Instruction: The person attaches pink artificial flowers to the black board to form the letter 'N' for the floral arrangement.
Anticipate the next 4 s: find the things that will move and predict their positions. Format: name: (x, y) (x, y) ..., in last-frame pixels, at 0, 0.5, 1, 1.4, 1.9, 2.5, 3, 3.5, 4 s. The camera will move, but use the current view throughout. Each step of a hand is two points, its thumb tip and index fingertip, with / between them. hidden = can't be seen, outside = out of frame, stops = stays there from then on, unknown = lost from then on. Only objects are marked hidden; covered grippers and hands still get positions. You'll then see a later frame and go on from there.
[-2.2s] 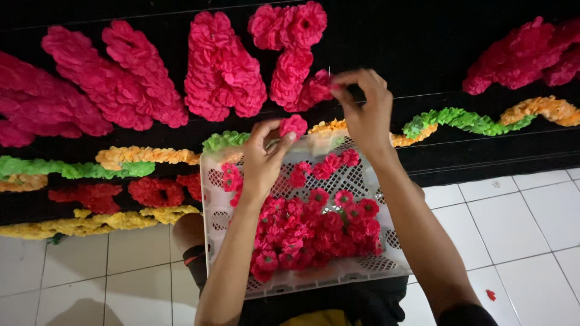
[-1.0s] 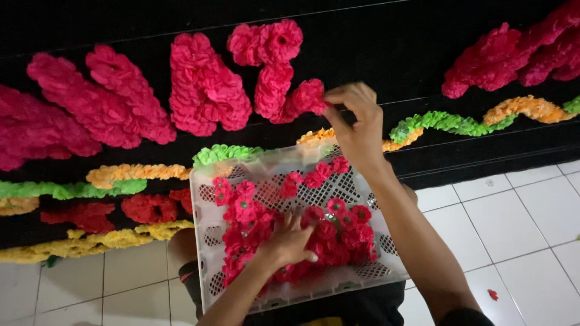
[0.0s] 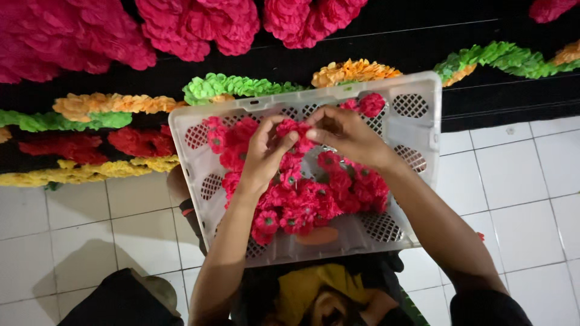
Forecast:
small bunch of pink flowers: (290, 133) (277, 96) (318, 67) (317, 61) (315, 53) (332, 58) outside outside outside
pink artificial flower: (304, 136) (342, 67) outside outside stops
pink artificial flower: hidden hidden hidden (334, 51) outside outside stops
small bunch of pink flowers: hidden hidden hidden hidden hidden hidden hidden (374, 170) (323, 72)
left hand: (299, 132)/(294, 120) (283, 102)/(283, 77) (326, 76)/(318, 56) (334, 65)/(325, 34) (317, 63)/(316, 45) (330, 70)/(321, 58) (367, 176)/(368, 142) (360, 176)/(372, 177) (332, 93)/(320, 59)
right hand: (306, 138)/(304, 128) (337, 72)/(351, 66) outside (335, 60)/(341, 57) outside outside outside outside (354, 60)/(342, 46)

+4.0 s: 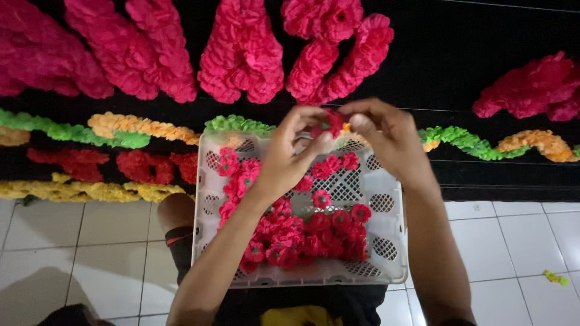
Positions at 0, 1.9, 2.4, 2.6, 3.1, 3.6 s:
small bunch of pink flowers: (327, 124) (290, 143) (295, 120) (300, 114) (295, 125) (270, 148)
pink artificial flower: hidden hidden hidden hidden (312, 122) (355, 29)
left hand: (333, 139)/(326, 114) (288, 126)/(297, 118) (296, 125)/(289, 111) (300, 121)/(291, 106) (312, 131)/(297, 107) (286, 153)/(272, 134)

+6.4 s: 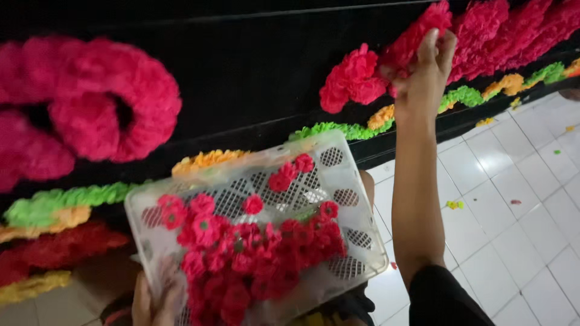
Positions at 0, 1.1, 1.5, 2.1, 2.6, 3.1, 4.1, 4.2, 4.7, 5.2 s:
white plastic basket: (256, 234) (263, 243) stops
handful of pink flowers: (399, 72) (211, 196) (212, 192) (208, 186) (200, 190) (205, 187) (204, 196) (196, 196) stops
pink artificial flower: hidden (241, 200) (234, 202) (242, 204) (230, 173) (209, 166) (205, 147) stops
pink artificial flower: hidden hidden hidden hidden hidden hidden (218, 185) (221, 184) (221, 131) (215, 129)
left hand: (176, 280)/(169, 264) (222, 188)/(215, 181) (228, 200)/(211, 182) (213, 194)/(208, 185) (205, 196)/(197, 189) (207, 193)/(201, 186) (218, 191)/(210, 181) (201, 191)/(195, 183) (206, 191)/(193, 178) (214, 191)/(201, 179)
right hand: (434, 34)/(433, 27) (256, 184)/(260, 183) (249, 189)/(248, 182) (251, 192)/(250, 195) (242, 171)/(243, 160) (224, 151)/(223, 147) (219, 187)/(222, 182) (222, 184)/(230, 182) (220, 136)/(221, 130) (215, 183)/(215, 177)

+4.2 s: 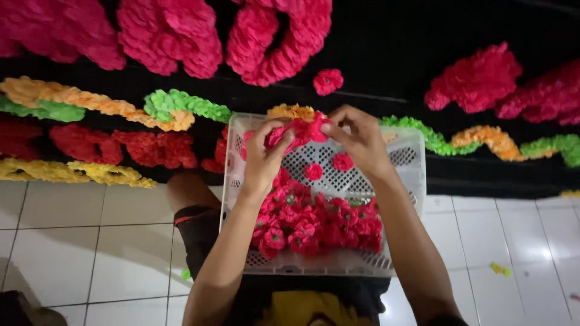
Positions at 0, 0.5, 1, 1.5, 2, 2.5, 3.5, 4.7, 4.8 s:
handful of pink flowers: (288, 134) (288, 131) (291, 133) (289, 133) (300, 122) (281, 108) (335, 88) (332, 78) (332, 78)
pink artificial flower: (316, 129) (331, 84) (331, 78) hidden hidden hidden hidden hidden hidden
pink artificial flower: hidden hidden (308, 124) (328, 78) (332, 70) (332, 70) (332, 70) hidden hidden
pink artificial flower: hidden hidden hidden hidden (313, 121) (333, 112) (348, 50) stops
left hand: (296, 130)/(291, 123) (298, 133)/(288, 119) (307, 134)/(297, 121) (293, 132)/(285, 122) (303, 127)/(291, 118) (284, 105)/(280, 110) (321, 109)/(321, 75) (336, 122)/(345, 107) (373, 115)/(379, 99)
right hand: (318, 129)/(325, 130) (328, 88)/(332, 83) (310, 127)/(313, 122) (326, 80)/(333, 77) (316, 130)/(320, 116) (333, 113)/(338, 105) (342, 87)/(347, 83) (440, 81)/(445, 81) (511, 102)/(507, 102)

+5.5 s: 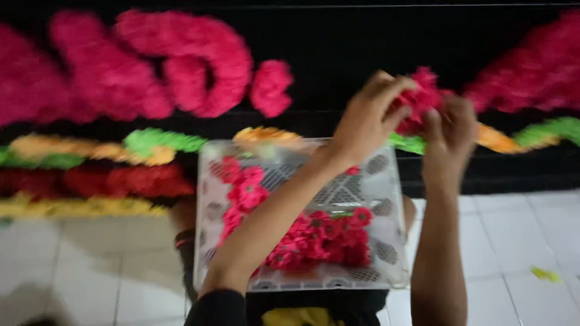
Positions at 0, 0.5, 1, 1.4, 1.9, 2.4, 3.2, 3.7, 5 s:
cluster of pink flowers: (420, 98) (283, 179) (264, 171) (251, 130) (249, 120) (234, 120) (253, 119) (234, 109) (262, 105)
pink artificial flower: hidden (303, 182) (304, 172) (275, 73) (274, 63) (274, 63) hidden hidden hidden
pink artificial flower: hidden hidden hidden hidden hidden (293, 82) (287, 53) (287, 53) hidden
pink artificial flower: hidden hidden hidden hidden hidden hidden (268, 107) (318, 58) (289, 45)
left hand: (412, 107)/(417, 90) (290, 206)/(279, 162) (273, 178)/(266, 154) (263, 131)/(247, 96) (252, 121)/(246, 112) (241, 111)/(236, 104) (260, 110)/(255, 100) (252, 109)/(243, 88) (270, 119)/(266, 91)
right hand: (431, 113)/(439, 112) (295, 186)/(304, 176) (304, 164)/(304, 168) (282, 78)/(284, 75) (273, 68)/(296, 72) (292, 85)/(299, 80) (257, 121)/(268, 113) (318, 61)/(327, 55) (281, 112)/(284, 110)

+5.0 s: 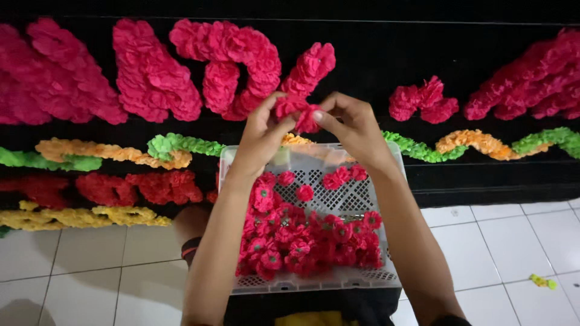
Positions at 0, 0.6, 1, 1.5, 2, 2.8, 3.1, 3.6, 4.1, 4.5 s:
cluster of pink flowers: (292, 110) (294, 107) (306, 115) (301, 108) (307, 115) (313, 116) (304, 123) hidden hidden hidden
pink artificial flower: (308, 118) (325, 69) (325, 44) (324, 48) hidden hidden hidden hidden hidden hidden
pink artificial flower: hidden hidden hidden (317, 105) (332, 51) (341, 39) (341, 38) (341, 38) (341, 38) hidden
small cluster of pink flowers: (414, 99) (414, 99) (414, 99) (414, 99) (414, 99) (414, 99) (414, 99) (419, 102) (372, 144) (303, 170)
left hand: (299, 122)/(296, 97) (295, 120)/(311, 71) (322, 125)/(301, 87) (317, 122)/(308, 95) (313, 120)/(318, 70) (320, 118)/(321, 75) (309, 123)/(290, 78) (302, 213)/(305, 180) (342, 197)/(330, 154) (304, 167)/(299, 163)
right hand: (310, 115)/(312, 114) (327, 76)/(337, 75) (325, 43)/(341, 51) (322, 109)/(327, 107) (341, 53)/(345, 55) (336, 35)/(349, 49) (342, 27)/(355, 64) (392, 120)/(422, 84) (353, 159)/(384, 133) (322, 176)/(326, 163)

